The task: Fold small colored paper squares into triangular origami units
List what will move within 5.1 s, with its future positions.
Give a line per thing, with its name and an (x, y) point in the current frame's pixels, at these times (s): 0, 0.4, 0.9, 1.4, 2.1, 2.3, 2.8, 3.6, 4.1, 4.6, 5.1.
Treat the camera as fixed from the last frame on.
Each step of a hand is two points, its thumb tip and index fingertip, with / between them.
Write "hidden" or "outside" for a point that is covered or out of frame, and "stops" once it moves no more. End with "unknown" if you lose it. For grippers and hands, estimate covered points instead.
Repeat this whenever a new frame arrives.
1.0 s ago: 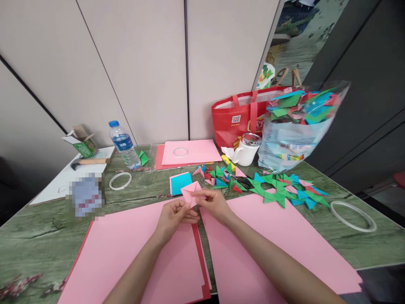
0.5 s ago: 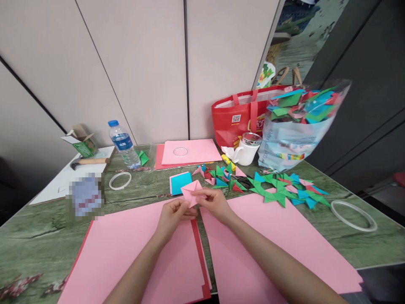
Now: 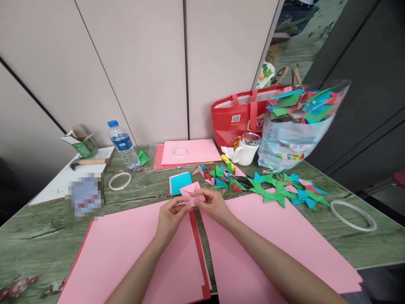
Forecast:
pink origami paper: (191, 193) (190, 193) (190, 194) (189, 193) (187, 195) (187, 194) (184, 196) (190, 212) (191, 214) (190, 219) (186, 205)
left hand: (192, 206)/(189, 202) (191, 207)/(189, 201) (192, 206)/(189, 200) (192, 205)/(189, 201) (191, 206)/(186, 200) (189, 205)/(185, 199) (190, 208)/(186, 208) (189, 203)/(188, 213) (191, 204)/(182, 217) (192, 207)/(178, 218) (185, 200)/(186, 209)
right hand: (195, 201)/(191, 196) (193, 201)/(193, 195) (194, 200)/(195, 192) (194, 200)/(192, 196) (195, 203)/(195, 193) (196, 202)/(194, 195) (196, 200)/(191, 195) (191, 203)/(187, 201) (190, 201)/(190, 204) (186, 201)/(188, 207) (187, 200)/(190, 201)

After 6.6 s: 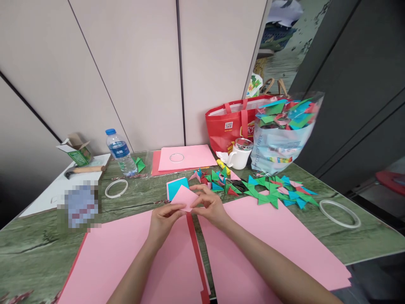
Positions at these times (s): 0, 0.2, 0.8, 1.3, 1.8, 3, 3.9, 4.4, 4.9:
pink origami paper: (185, 198) (183, 197) (184, 196) (184, 197) (184, 202) (183, 204) (184, 202) (186, 207) (192, 212)
left hand: (184, 211)/(185, 207) (186, 210)/(186, 209) (186, 207)/(183, 207) (185, 207)/(179, 202) (185, 208)/(178, 199) (184, 210)/(182, 200) (183, 208)/(180, 200) (187, 208)/(187, 207) (193, 214)/(194, 220)
right hand: (190, 211)/(191, 208) (188, 210)/(190, 208) (188, 206)/(191, 207) (188, 206)/(195, 202) (186, 209)/(189, 201) (188, 209)/(189, 204) (188, 208)/(187, 201) (190, 206)/(190, 200) (190, 202)/(194, 208)

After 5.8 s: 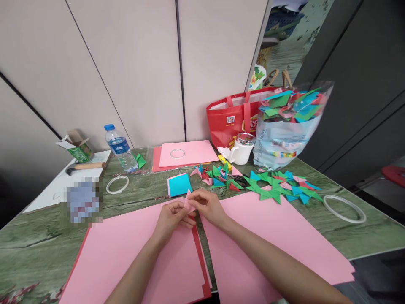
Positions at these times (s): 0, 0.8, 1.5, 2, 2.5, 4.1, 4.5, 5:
pink origami paper: (189, 203) (188, 203) (187, 202) (191, 204) (191, 207) (185, 199) (237, 169) (237, 169)
left hand: (192, 206)/(191, 211) (186, 203)/(187, 203) (190, 204)/(187, 200) (187, 201)/(190, 213) (191, 204)/(195, 218) (178, 198)/(178, 196) (174, 199)/(177, 190) (176, 196)/(178, 195)
right hand: (191, 200)/(189, 200) (188, 205)/(185, 200) (191, 200)/(188, 198) (191, 199)/(191, 201) (190, 201)/(190, 204) (192, 198)/(194, 204) (195, 194)/(192, 193) (202, 190)/(195, 186)

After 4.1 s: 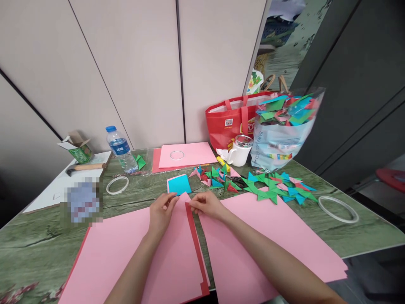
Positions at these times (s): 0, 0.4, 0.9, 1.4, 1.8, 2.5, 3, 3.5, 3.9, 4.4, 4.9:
pink origami paper: (184, 198) (235, 170) (235, 170) (234, 170) (232, 161) (218, 166) stops
blue paper square: (179, 184) (179, 184) (179, 185) (177, 183) (165, 182) (180, 182) (178, 187) (182, 193) (181, 196) stops
left hand: (178, 198)/(178, 196) (174, 199)/(176, 190) (175, 197)/(177, 196) (169, 193)/(173, 192) (160, 187)/(162, 184) (175, 194)/(179, 194) (178, 195)/(176, 192) (182, 195)/(179, 190) (182, 195)/(179, 192) (183, 199)/(179, 190) (184, 199)/(180, 192)
right hand: (191, 198)/(193, 204) (194, 194)/(191, 194) (201, 190)/(195, 186) (238, 171)/(233, 168) (236, 164)/(230, 161) (191, 195)/(191, 187) (190, 196)/(191, 197) (193, 194)/(193, 186) (193, 195)/(192, 191) stops

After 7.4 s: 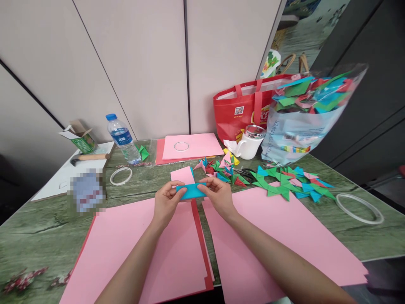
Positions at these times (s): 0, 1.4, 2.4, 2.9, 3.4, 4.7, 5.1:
left hand: (186, 189)/(184, 186) (189, 192)/(189, 188) (189, 192)/(189, 188) (187, 191)/(187, 187) (185, 190)/(186, 186) (197, 197)/(195, 192) (193, 197)/(198, 189)
right hand: (199, 186)/(200, 183) (198, 187)/(198, 183) (193, 197)/(195, 192) (195, 198)/(194, 191) (201, 190)/(197, 180) (199, 191)/(196, 188) (202, 189)/(199, 185)

